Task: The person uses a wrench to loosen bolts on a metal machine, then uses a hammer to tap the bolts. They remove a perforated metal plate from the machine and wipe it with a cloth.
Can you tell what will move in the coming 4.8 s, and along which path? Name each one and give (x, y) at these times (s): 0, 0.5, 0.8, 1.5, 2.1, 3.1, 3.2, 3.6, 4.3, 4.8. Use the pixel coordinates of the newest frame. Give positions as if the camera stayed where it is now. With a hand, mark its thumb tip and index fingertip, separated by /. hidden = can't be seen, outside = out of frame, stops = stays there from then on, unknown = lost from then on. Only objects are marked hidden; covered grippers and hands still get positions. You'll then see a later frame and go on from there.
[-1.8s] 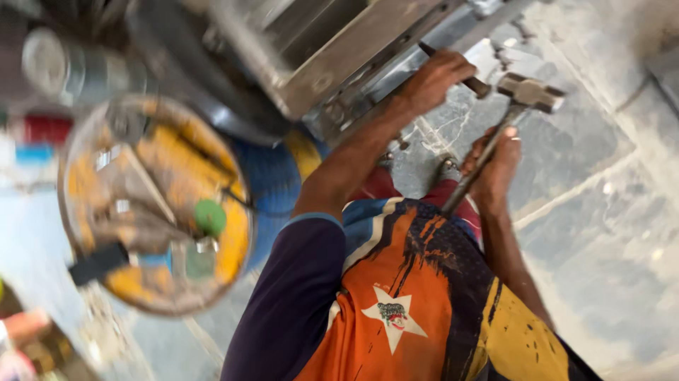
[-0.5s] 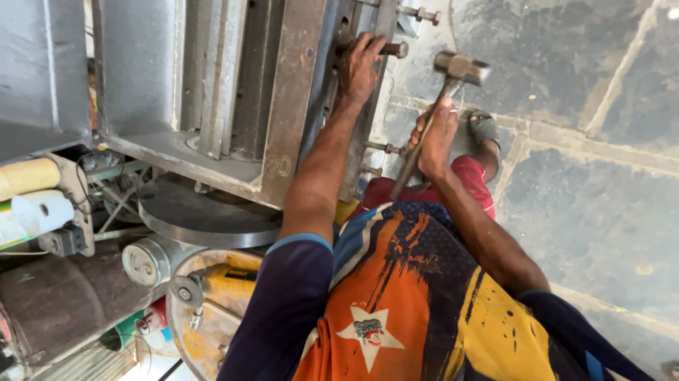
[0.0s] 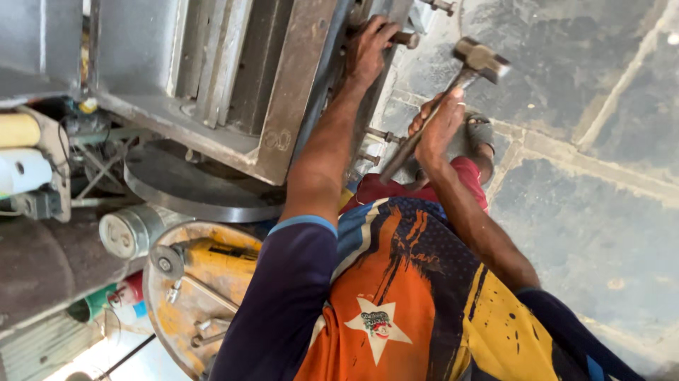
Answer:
steel sledge hammer: (456, 87) (449, 93) (438, 118) (407, 125) (206, 366) (257, 308) (253, 326) (198, 379) stops
steel punch: (382, 34) (379, 52) (369, 71) (366, 75) (232, 328) (206, 373) (204, 377) outside stops
left hand: (378, 43)/(396, 25) (379, 60)/(393, 42) (364, 76)/(379, 62) (368, 78)/(385, 63) (259, 300)/(247, 294) (252, 289)/(260, 289) (243, 294)/(250, 295) (239, 228)/(240, 227) (357, 187)/(356, 172) (363, 184)/(364, 173)
right hand: (455, 89)/(433, 102) (459, 95)/(436, 109) (448, 116)/(427, 126) (427, 117)/(407, 130) (270, 281)/(280, 282) (226, 299)/(235, 298) (220, 301)/(228, 298) (243, 200)/(257, 192) (364, 158)/(361, 147) (362, 160)/(367, 143)

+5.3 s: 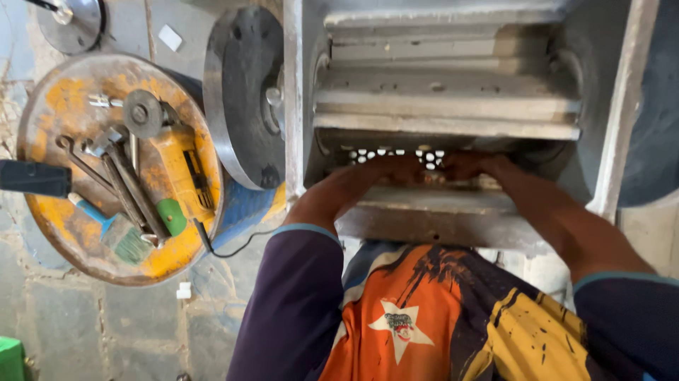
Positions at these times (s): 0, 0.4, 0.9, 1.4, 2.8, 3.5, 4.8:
long narrow steel clamp bar: (433, 180) (435, 186) (439, 184) (428, 179) (435, 181) (438, 176) (485, 182)
left hand: (417, 187)/(415, 179) (421, 186)/(420, 179) (424, 182)/(420, 176) (422, 188)/(420, 172) (426, 184)/(417, 176) (438, 171)/(430, 161) (438, 156)/(438, 159)
right hand: (441, 180)/(446, 174) (445, 188)/(444, 171) (453, 190)/(451, 179) (442, 185)/(444, 174) (457, 190)/(453, 175) (464, 187)/(463, 176) (494, 210)/(506, 193)

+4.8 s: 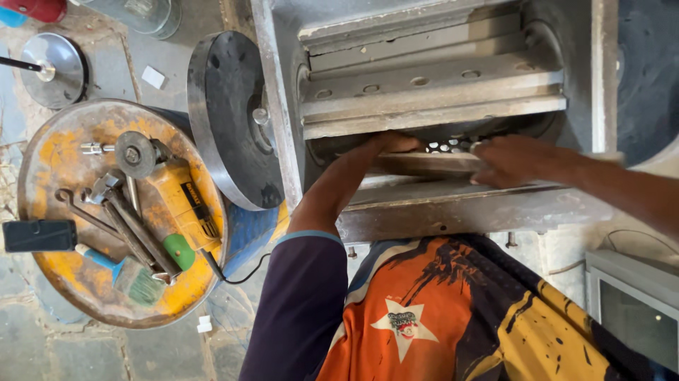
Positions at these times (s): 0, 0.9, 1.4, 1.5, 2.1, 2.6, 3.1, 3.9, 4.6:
long narrow steel clamp bar: (467, 163) (520, 186) (517, 192) (516, 187) (473, 167) (376, 125) (359, 114) (352, 120) (352, 120)
wide steel blade plate with holes: hidden hidden hidden hidden (441, 180) hidden hidden (438, 165) (428, 164)
left hand: (421, 146)/(423, 151) (417, 165)/(417, 163) (410, 174)/(411, 165) (408, 174)/(410, 164) (403, 183)/(407, 174) (405, 177)/(414, 169) (404, 167)/(416, 157) (398, 172)/(414, 156) (380, 163)/(395, 154)
right hand: (474, 183)/(484, 167) (584, 243)/(590, 222) (566, 269)/(567, 249) (549, 260)/(553, 243) (494, 213)/(507, 194) (390, 143)/(406, 129) (371, 138)/(386, 109) (451, 163)/(453, 160) (453, 159)/(448, 152)

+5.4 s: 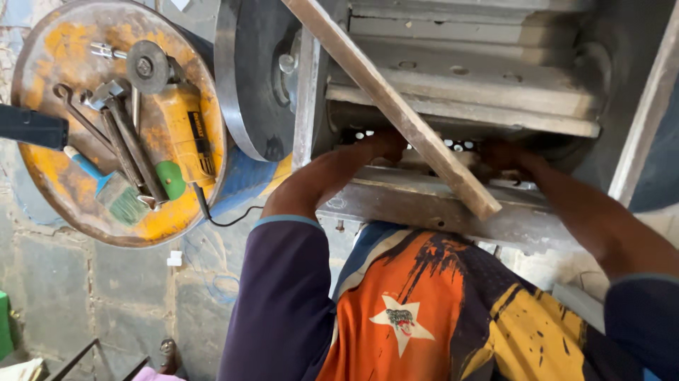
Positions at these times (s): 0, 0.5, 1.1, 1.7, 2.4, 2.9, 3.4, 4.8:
wide steel blade plate with holes: (451, 161) (443, 155) (478, 160) (534, 187) (646, 238) (612, 215) (532, 309) (255, 366)
left hand: (393, 155)/(405, 147) (378, 155)/(390, 144) (398, 152)/(398, 129) (434, 154)/(430, 138) (631, 228)/(631, 222) (574, 210)/(627, 200) (480, 241)/(494, 202) (247, 351)/(242, 293)
right hand: (477, 162)/(477, 156) (479, 166)/(479, 158) (528, 168)/(521, 161) (644, 200)/(635, 188) outside (648, 280)/(631, 309) (453, 291)/(527, 215) (453, 254)/(461, 202)

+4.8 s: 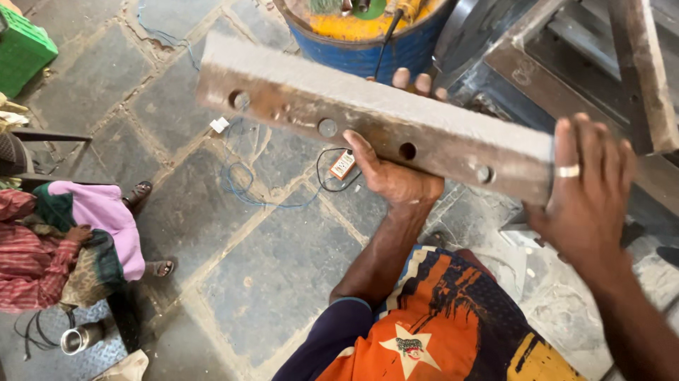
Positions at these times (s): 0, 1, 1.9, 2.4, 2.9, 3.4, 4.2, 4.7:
wide steel blade plate with holes: (377, 122) (474, 143) (494, 131) (504, 131) (501, 124) (487, 123) stops
left hand: (349, 136)/(375, 87) (380, 75)/(378, 68) (421, 44)/(421, 36) (430, 33)/(429, 28) (426, 45)/(427, 49) (420, 69)/(428, 66) (359, 61)/(353, 53) (337, 74)/(343, 55)
right hand: (519, 174)/(556, 119) (538, 212)/(581, 188) (540, 205)/(565, 196) (528, 201)/(557, 187) (478, 147)/(505, 128) (401, 74)/(416, 54) (359, 47)/(364, 34) (353, 68)/(364, 59)

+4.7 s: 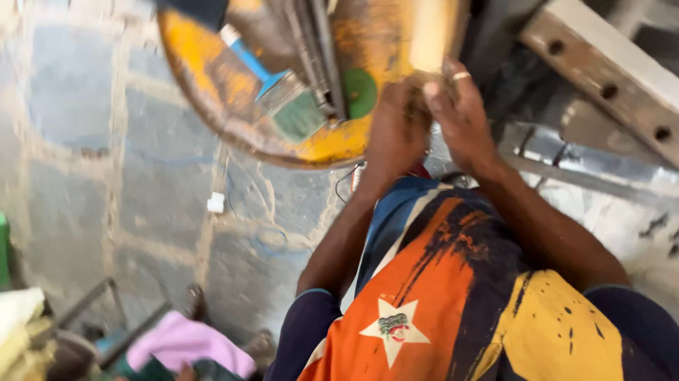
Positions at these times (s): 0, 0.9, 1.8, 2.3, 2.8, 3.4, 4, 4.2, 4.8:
wide steel blade plate with holes: (615, 76) outside outside outside outside outside outside outside outside
flat scraper knife: (429, 48) outside outside outside (616, 67) outside outside (596, 111) outside
left hand: (421, 106)/(422, 82) (577, 43)/(563, 28) (588, 59)/(585, 40) (582, 51)/(579, 38) (565, 49)/(568, 22) (544, 32)/(564, 17) (567, 38)/(572, 31) (564, 31)/(579, 28) (602, 38)/(593, 32)
right hand: (440, 93)/(443, 72) outside outside outside/(677, 202) (568, 137)/(572, 131) (625, 138)/(611, 149) (626, 171)/(624, 169) (573, 144)/(570, 144) outside/(674, 202)

